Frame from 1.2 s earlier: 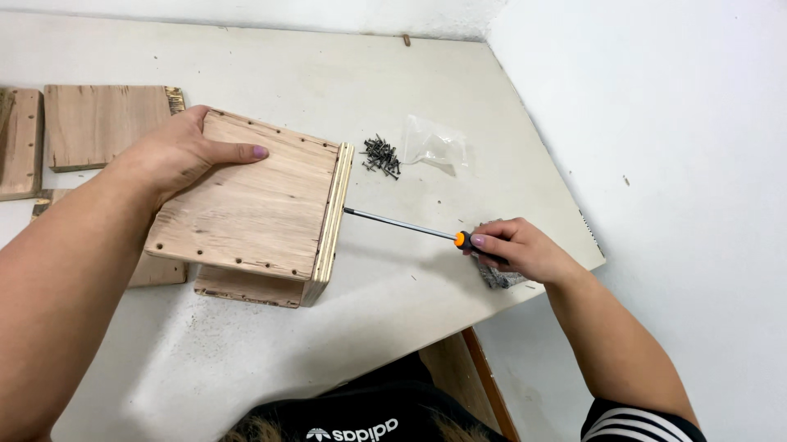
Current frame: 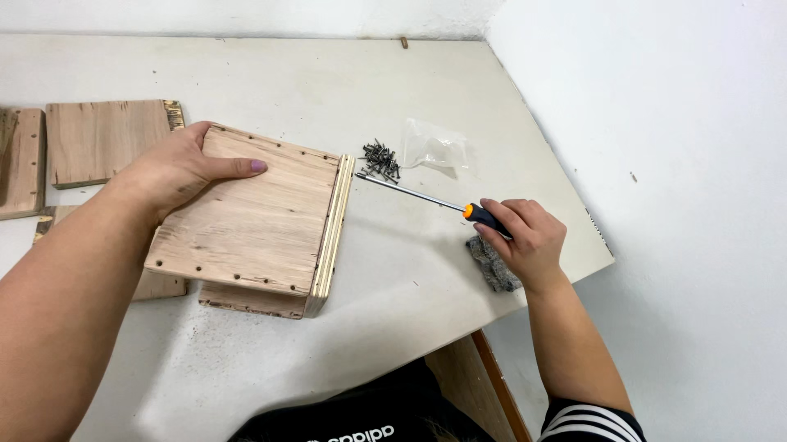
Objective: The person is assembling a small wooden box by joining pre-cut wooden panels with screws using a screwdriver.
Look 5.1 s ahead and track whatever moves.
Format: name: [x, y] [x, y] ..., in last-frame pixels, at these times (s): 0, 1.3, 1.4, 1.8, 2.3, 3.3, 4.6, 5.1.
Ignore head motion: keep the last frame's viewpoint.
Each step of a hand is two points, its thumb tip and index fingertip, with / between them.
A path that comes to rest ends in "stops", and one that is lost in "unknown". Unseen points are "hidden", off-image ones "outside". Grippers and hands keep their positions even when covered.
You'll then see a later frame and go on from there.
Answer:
screwdriver with black and orange handle: [448, 205] [453, 226] [450, 245] [449, 214] [451, 216] [442, 215] [453, 305] [453, 300]
right hand: [480, 219]/[485, 204] [490, 240]/[479, 238] [487, 262]/[480, 248] [481, 233]/[489, 218] [485, 228]/[492, 221] [489, 206]/[474, 220] [514, 308]/[503, 321] [494, 302]/[499, 306]

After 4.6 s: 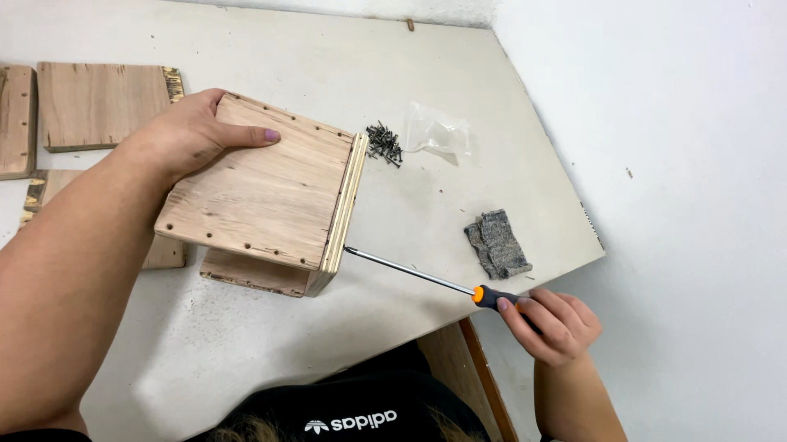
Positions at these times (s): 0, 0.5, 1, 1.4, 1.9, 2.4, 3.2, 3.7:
partly assembled wooden box: [263, 193] [264, 193] [265, 193] [263, 193] [264, 194] [263, 208] [263, 216] [304, 276]
screwdriver with black and orange handle: [455, 286] [455, 280] [456, 274] [445, 275] [458, 265] [454, 297] [458, 253] [418, 237]
left hand: [280, 136]/[255, 121] [280, 135]/[254, 120] [281, 136]/[254, 120] [278, 134]/[251, 117] [279, 136]/[252, 116] [274, 138]/[244, 120] [230, 197]/[246, 170] [386, 238]/[367, 194]
right hand: [514, 290]/[503, 303] [496, 283]/[501, 287] [487, 288]/[497, 275] [484, 281]/[468, 293] [510, 279]/[507, 262] [503, 320]/[514, 300] [485, 285]/[479, 273] [422, 261]/[437, 241]

